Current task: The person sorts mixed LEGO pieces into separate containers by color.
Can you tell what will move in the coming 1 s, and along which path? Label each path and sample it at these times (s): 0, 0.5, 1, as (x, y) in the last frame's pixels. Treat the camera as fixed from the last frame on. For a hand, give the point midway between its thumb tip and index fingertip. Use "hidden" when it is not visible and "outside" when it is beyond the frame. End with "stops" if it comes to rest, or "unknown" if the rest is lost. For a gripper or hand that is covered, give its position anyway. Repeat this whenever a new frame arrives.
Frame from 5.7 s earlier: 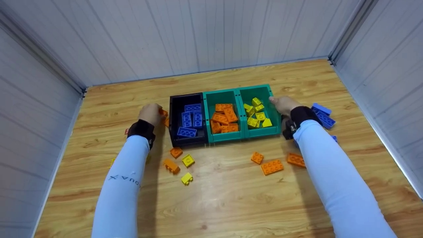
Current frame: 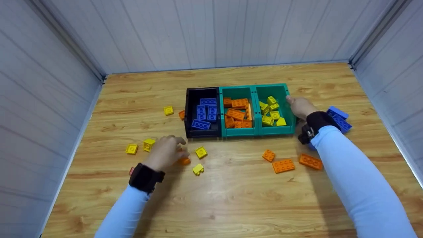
long orange brick: (184, 159) (184, 158) (216, 123)
left hand: (185, 147) (187, 156) (217, 120)

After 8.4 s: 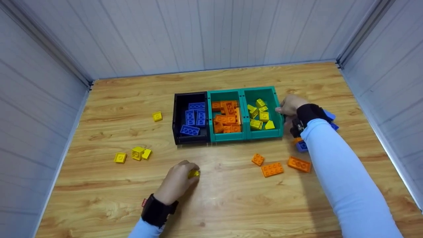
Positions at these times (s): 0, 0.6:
small yellow brick: (194, 174) (260, 122)
left hand: (197, 173) (260, 124)

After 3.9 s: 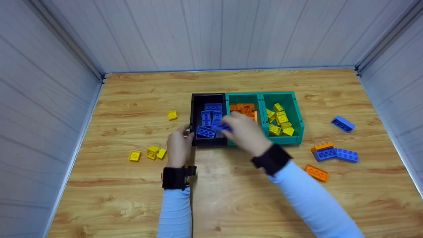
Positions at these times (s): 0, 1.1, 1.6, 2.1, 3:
long blue brick: (221, 126) (209, 107) stops
long blue brick: (343, 124) (343, 124) (343, 124) (341, 124) (292, 95)
right hand: (221, 127) (237, 94) (342, 112) (342, 124) (292, 95)

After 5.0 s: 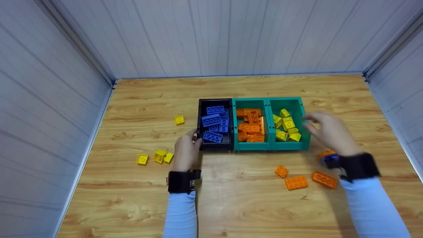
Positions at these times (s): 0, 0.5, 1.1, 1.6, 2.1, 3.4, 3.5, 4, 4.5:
long blue brick: (356, 161) (356, 161) (356, 162) (353, 145) (274, 116) (215, 131) stops
right hand: (300, 121) (350, 158) (350, 161) (347, 144) (268, 116) (228, 114) (240, 110) (303, 126) (326, 152)

